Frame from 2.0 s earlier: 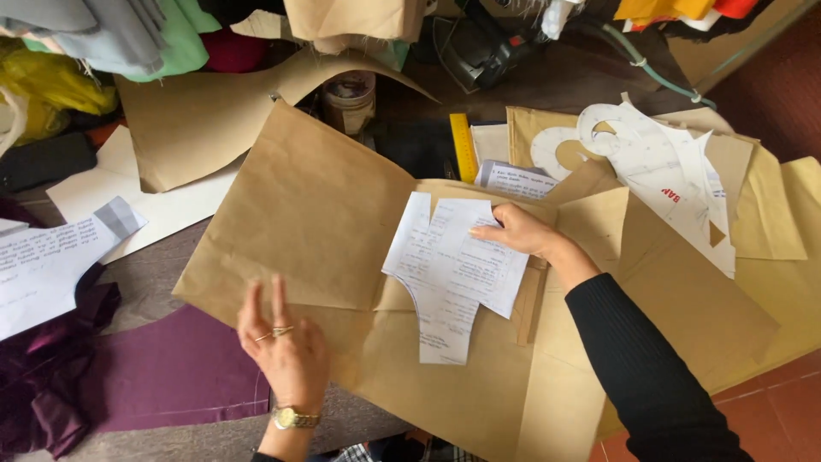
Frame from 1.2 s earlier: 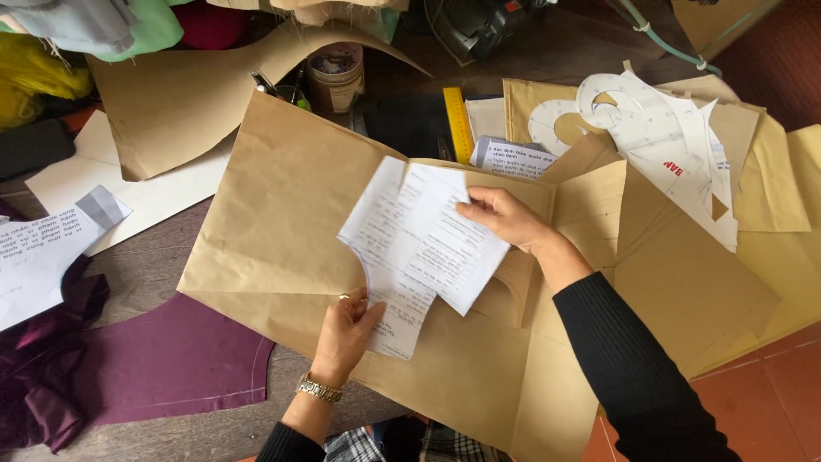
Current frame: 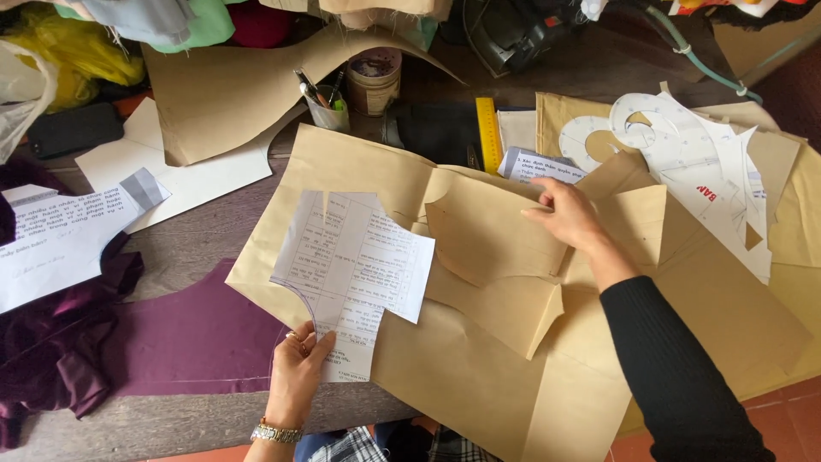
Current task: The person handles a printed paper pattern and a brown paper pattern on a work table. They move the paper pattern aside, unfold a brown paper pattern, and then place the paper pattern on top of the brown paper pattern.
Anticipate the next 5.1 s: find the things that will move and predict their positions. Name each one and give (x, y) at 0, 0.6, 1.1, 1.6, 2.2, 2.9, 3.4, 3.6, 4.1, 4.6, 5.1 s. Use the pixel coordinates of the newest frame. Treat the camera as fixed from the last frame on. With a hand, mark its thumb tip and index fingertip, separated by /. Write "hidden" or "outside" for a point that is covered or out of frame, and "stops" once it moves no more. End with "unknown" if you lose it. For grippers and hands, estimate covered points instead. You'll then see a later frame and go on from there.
white printed paper pattern: (351, 276) (353, 246) (345, 288) (306, 345) (299, 391) (329, 399) (308, 397) (309, 399) (317, 402) (320, 390) (321, 388)
large folded brown paper pattern: (455, 302) (460, 295) (474, 282) (386, 289) (338, 297) (310, 293) (330, 289) (334, 290) (328, 289) (376, 293) (387, 296)
left hand: (335, 334)/(333, 324) (371, 316)/(361, 296) (424, 330)/(427, 344) (392, 365)/(384, 369) (375, 382)/(375, 396) (296, 368)/(296, 367) (257, 346)/(250, 337) (262, 349)/(263, 343) (273, 356)/(274, 349) (248, 354)/(258, 348) (237, 351)/(254, 343)
right hand: (525, 211)/(532, 182) (585, 220)/(586, 210) (506, 270)/(508, 279) (442, 290)/(455, 307) (390, 301)/(409, 311) (385, 303)/(402, 316) (392, 307)/(400, 320) (392, 308)/(400, 321) (390, 306)/(398, 317) (452, 265)/(445, 264) (453, 297)/(448, 260)

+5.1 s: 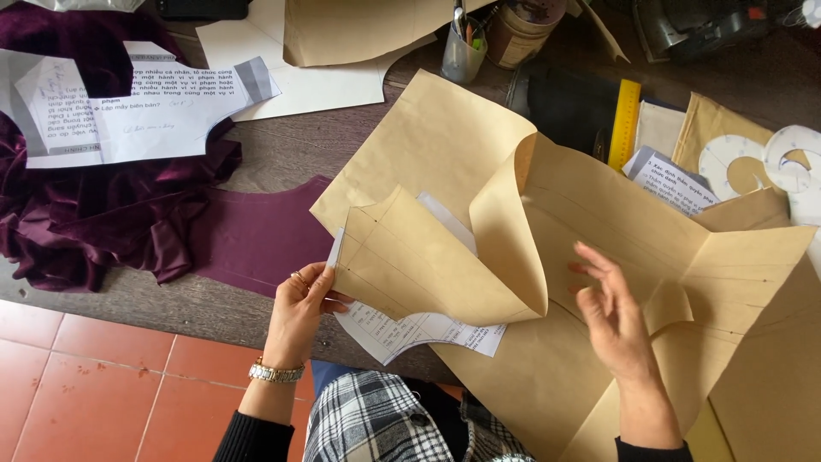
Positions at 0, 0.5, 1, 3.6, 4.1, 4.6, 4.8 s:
white printed paper pattern: (398, 331) (453, 351) (490, 319) (424, 198) (362, 223) (346, 231) (351, 229)
large folded brown paper pattern: (532, 269) (534, 267) (578, 286) outside (11, 93) (37, 94) (96, 92)
left hand: (330, 269)/(343, 266) (394, 301)/(406, 300) (434, 293)/(447, 284) unknown
right hand: (580, 290)/(577, 249) (556, 313)/(562, 314) (624, 289)/(678, 232) (451, 244)/(456, 230) (386, 260)/(391, 253) (367, 265)/(373, 261) (369, 266)/(374, 261)

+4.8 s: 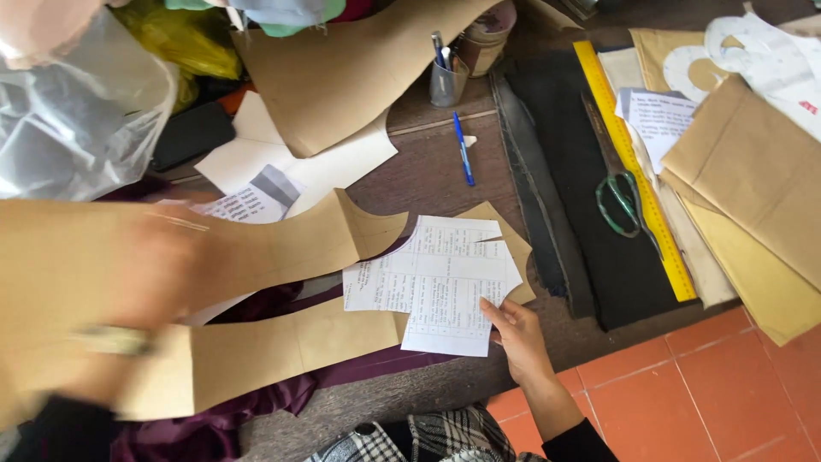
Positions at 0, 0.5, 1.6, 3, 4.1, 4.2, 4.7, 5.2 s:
white printed paper pattern: (443, 280) (442, 274) (464, 269) (597, 253) (498, 254) (506, 261) (488, 200) (488, 200)
large folded brown paper pattern: (167, 276) (201, 279) (203, 285) (211, 281) (218, 281) (227, 277) (269, 261) (280, 256)
left hand: (215, 254)/(225, 238) (341, 245)/(346, 244) (377, 339)/(379, 306) (406, 298)/(387, 267) (319, 277)/(317, 274) (344, 284)/(343, 283) (397, 286)/(393, 292) (396, 288)/(389, 291)
right hand: (482, 304)/(475, 297) (479, 300)/(481, 299) (505, 291)/(501, 290) (636, 299)/(645, 292) (518, 282)/(520, 279) (514, 281)/(516, 279) (556, 290)/(551, 281) (549, 305)/(542, 296)

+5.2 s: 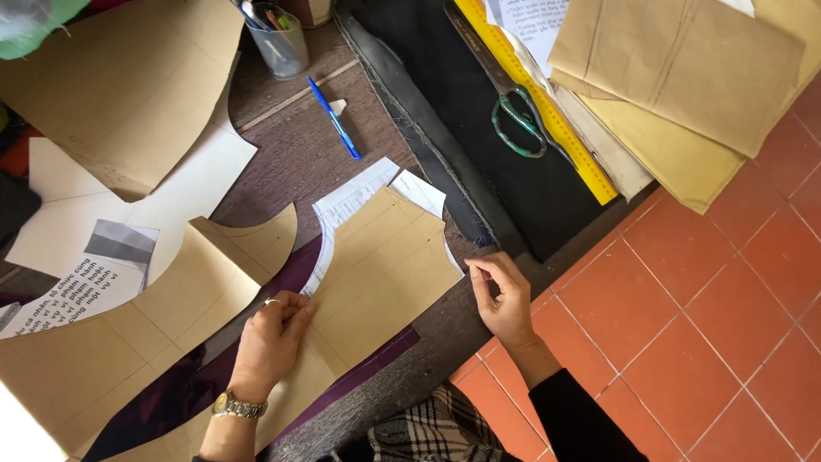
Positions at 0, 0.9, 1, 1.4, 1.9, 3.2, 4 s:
left hand: (312, 308)/(308, 312) (326, 286)/(320, 291) (327, 286)/(320, 291) (274, 317)/(276, 324) (316, 291)/(316, 296) (311, 296)/(309, 303) (313, 298)/(310, 307)
right hand: (475, 268)/(466, 261) (473, 265)/(463, 257) (471, 261)/(464, 251) (446, 261)/(441, 251) (460, 202)/(447, 194) (443, 211)/(426, 207) (407, 244)/(401, 223)

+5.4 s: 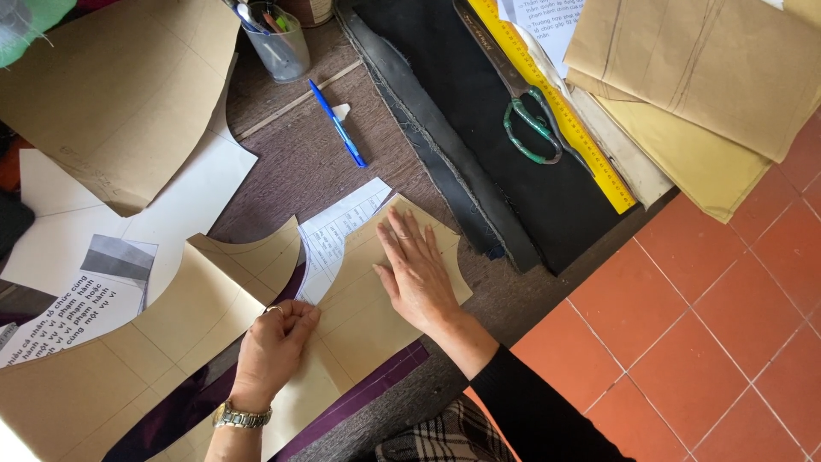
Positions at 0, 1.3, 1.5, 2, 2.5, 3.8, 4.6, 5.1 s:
white printed paper pattern: (333, 231) (333, 231) (333, 231) (333, 231) (322, 324) (250, 377) (285, 359) (284, 360)
large folded brown paper pattern: (154, 349) (115, 397) (87, 427) (61, 442) outside (52, 450) stops
left hand: (317, 314)/(315, 323) (318, 316)/(316, 319) (275, 312)/(275, 313) (151, 296)/(159, 301) outside (190, 421)/(179, 409) (247, 379)/(242, 378) (251, 379)/(245, 384)
right hand: (376, 266)/(380, 223) (434, 316)/(381, 242) (420, 262)/(404, 206) (429, 290)/(450, 262) (416, 306)/(443, 282) (386, 377)/(378, 368) (438, 314)/(431, 306) (433, 314)/(427, 307)

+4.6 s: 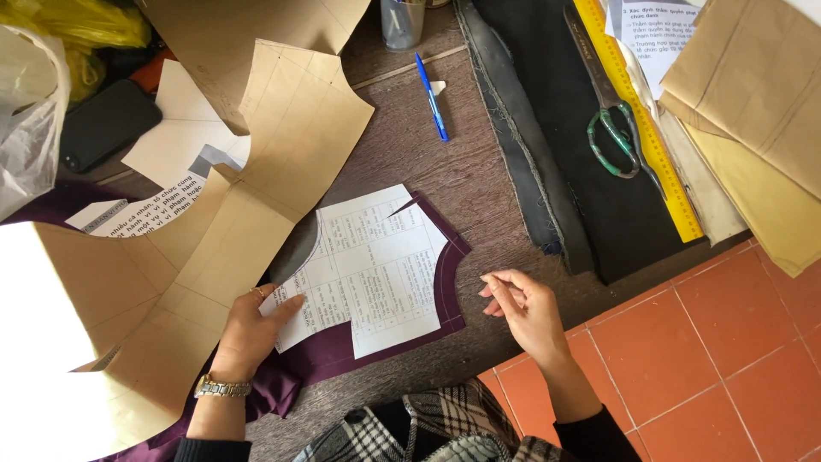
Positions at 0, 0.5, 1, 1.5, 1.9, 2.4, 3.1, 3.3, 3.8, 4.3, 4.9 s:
right hand: (492, 283)/(485, 276) (487, 282)/(481, 276) (486, 282)/(479, 276) (486, 283)/(479, 278) (484, 283)/(479, 278) (481, 279)/(474, 273) (479, 281)/(472, 276) (479, 280)/(472, 276) (477, 261)/(457, 253) stops

